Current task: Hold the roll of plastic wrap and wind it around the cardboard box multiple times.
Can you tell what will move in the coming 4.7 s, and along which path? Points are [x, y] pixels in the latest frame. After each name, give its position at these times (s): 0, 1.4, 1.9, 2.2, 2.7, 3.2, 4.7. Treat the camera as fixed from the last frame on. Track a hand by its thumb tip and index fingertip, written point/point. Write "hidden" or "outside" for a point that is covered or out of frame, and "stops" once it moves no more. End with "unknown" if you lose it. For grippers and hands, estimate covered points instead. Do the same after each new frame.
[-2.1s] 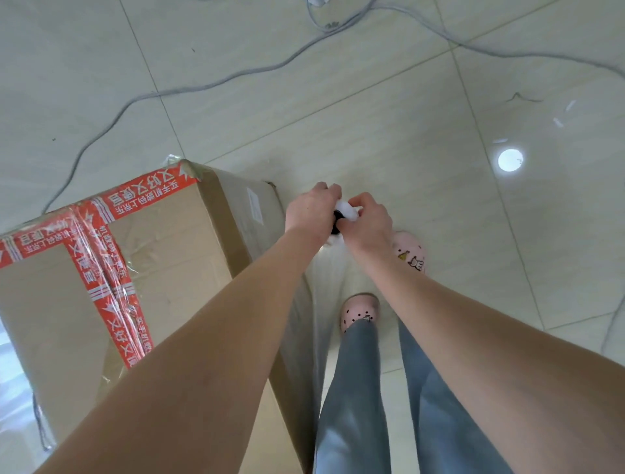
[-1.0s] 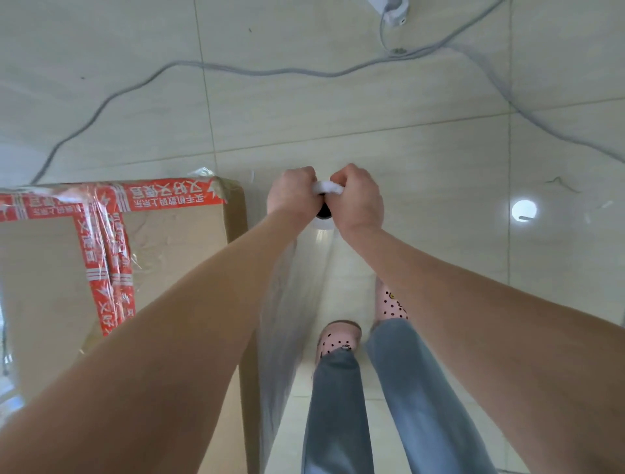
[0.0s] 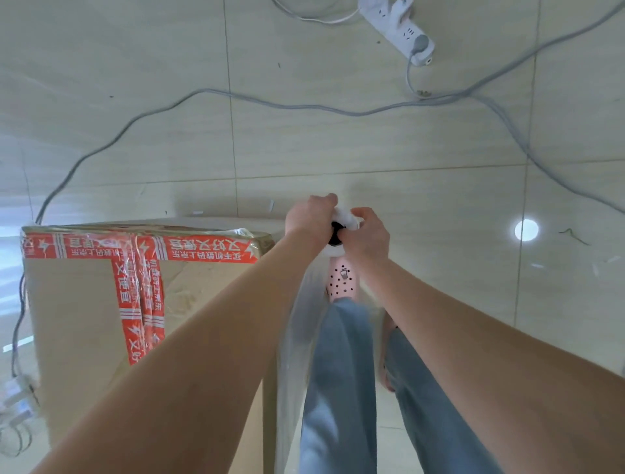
roll of clear plastic wrap: [336, 232] [281, 176] [245, 158] [238, 158] [221, 149] [199, 146] [140, 134]
left hand: [322, 219]/[328, 206] [273, 163]/[285, 150] [238, 161]/[239, 164] [231, 156]/[234, 154] [211, 152]/[214, 152] [195, 150]/[191, 158] [125, 137]/[131, 139]
right hand: [343, 230]/[351, 209] [281, 172]/[291, 157] [246, 150]/[262, 138] [238, 149]/[246, 136] [214, 137]/[220, 128] [192, 138]/[209, 125] [131, 124]/[133, 123]

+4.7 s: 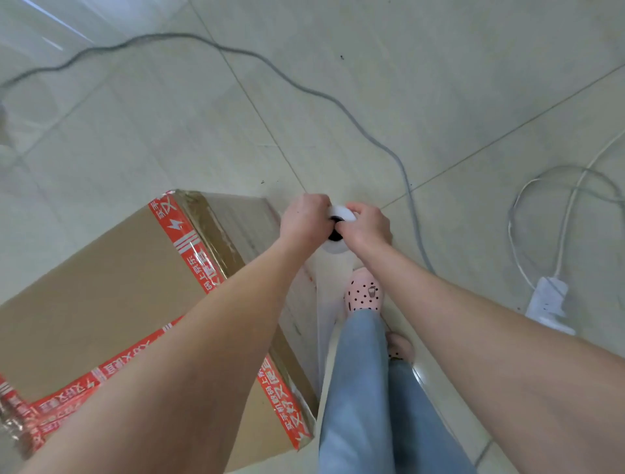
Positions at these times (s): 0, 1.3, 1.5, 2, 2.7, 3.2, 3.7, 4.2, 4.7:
roll of clear plastic wrap: [336, 229] [271, 161] [276, 166] [272, 156] [205, 143] [207, 141] [188, 148] [175, 138] [136, 142]
left hand: [324, 218]/[325, 215] [265, 164]/[258, 178] [263, 164]/[254, 157] [252, 153]/[256, 150] [199, 149]/[196, 160] [198, 146]/[199, 151] [178, 155]/[178, 160] [159, 142]/[163, 143] [139, 148]/[136, 158]
right hand: [342, 224]/[342, 209] [281, 148]/[277, 136] [282, 156]/[278, 143] [276, 150]/[271, 139] [204, 135]/[215, 123] [207, 132]/[210, 129] [184, 138]/[189, 127] [170, 135]/[184, 119] [130, 133]/[136, 120]

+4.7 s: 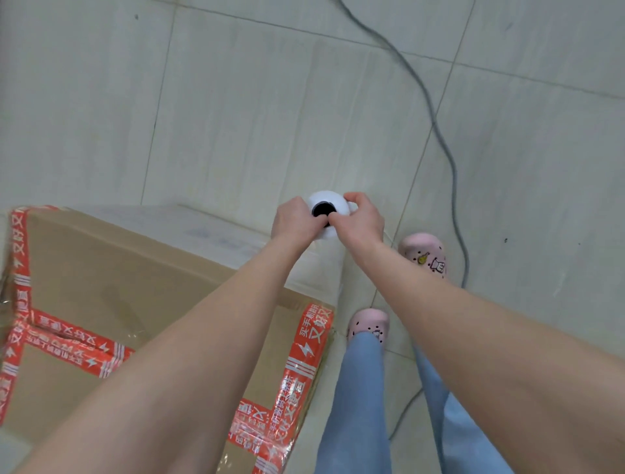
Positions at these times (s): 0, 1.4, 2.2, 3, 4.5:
roll of clear plastic wrap: [325, 213] [281, 187] [235, 190] [197, 167] [124, 162]
left hand: [322, 217]/[310, 219] [268, 189]/[262, 172] [228, 197]/[233, 204] [187, 174]/[182, 177] [119, 165]/[123, 173]
right hand: [332, 214]/[342, 195] [281, 186]/[288, 162] [233, 177]/[227, 160] [194, 165]/[203, 145] [119, 150]/[126, 140]

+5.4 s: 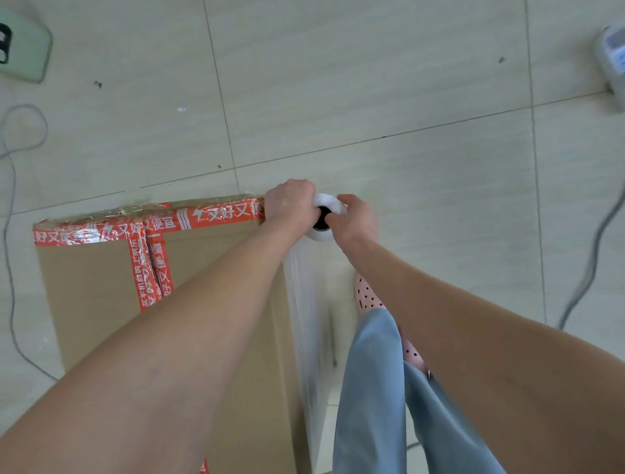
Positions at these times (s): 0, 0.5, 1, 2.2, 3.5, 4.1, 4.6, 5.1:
roll of clear plastic wrap: [323, 217] [301, 210] [310, 191] [280, 123] [228, 105] [192, 101] [192, 99] [143, 97]
left hand: [308, 204]/[307, 205] [295, 194]/[295, 195] [306, 170]/[316, 163] [267, 119]/[263, 115] [219, 108]/[206, 108] [186, 105]/[177, 109] [180, 87]/[177, 80] [142, 105]/[133, 113]
right hand: [333, 218]/[334, 199] [305, 212]/[313, 199] [308, 187]/[323, 177] [291, 114]/[291, 99] [231, 96]/[233, 82] [194, 90]/[199, 77] [191, 89]/[192, 81] [138, 85]/[140, 75]

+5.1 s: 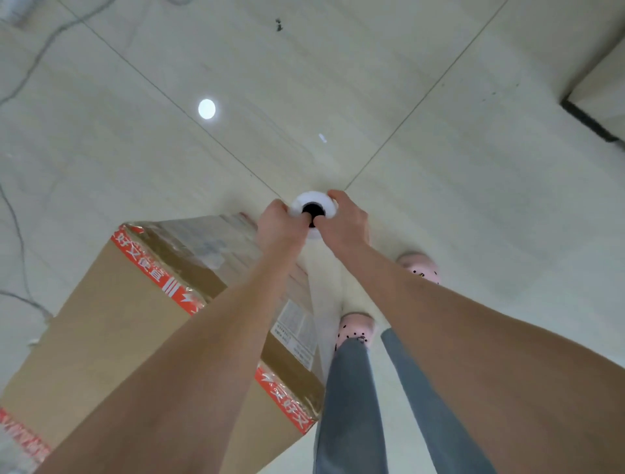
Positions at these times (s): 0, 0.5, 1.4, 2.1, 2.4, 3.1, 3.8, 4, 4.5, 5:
roll of clear plastic wrap: [313, 214] [294, 205] [251, 196] [206, 167] [202, 158] [177, 145] [132, 171] [132, 169] [119, 169] [103, 182]
left hand: [306, 212]/[293, 217] [281, 193]/[284, 185] [239, 190]/[236, 178] [200, 173]/[196, 178] [186, 151]/[190, 145] [161, 137]/[158, 135] [119, 176]/[116, 174] [120, 173]/[115, 175] [112, 174]/[110, 185] [88, 183]/[88, 180]
right hand: [320, 212]/[329, 189] [298, 199]/[299, 179] [248, 186]/[247, 171] [206, 159]/[211, 143] [200, 148]/[198, 141] [169, 131]/[169, 130] [129, 161]/[130, 154] [128, 156]/[126, 152] [110, 158]/[111, 154] [94, 168]/[94, 170]

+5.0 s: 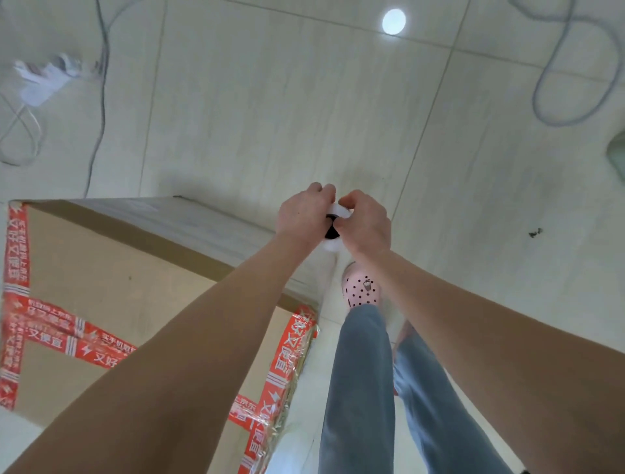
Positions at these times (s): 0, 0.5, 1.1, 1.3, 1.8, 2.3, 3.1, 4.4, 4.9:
roll of clear plastic wrap: [333, 226] [311, 196] [313, 177] [289, 162] [280, 152] [227, 156] [207, 148] [144, 138] [145, 126]
left hand: [324, 208]/[325, 198] [304, 197]/[289, 193] [298, 167]/[292, 163] [278, 163]/[268, 169] [263, 144]/[262, 140] [219, 158]/[214, 170] [190, 146]/[191, 141] [134, 143]/[132, 151] [125, 124]/[128, 122]
right hand: [345, 214]/[341, 204] [322, 194]/[325, 177] [316, 166]/[318, 150] [295, 152]/[302, 137] [282, 137]/[277, 133] [228, 140]/[219, 132] [198, 136]/[199, 114] [144, 126]/[138, 117] [137, 113]/[135, 115]

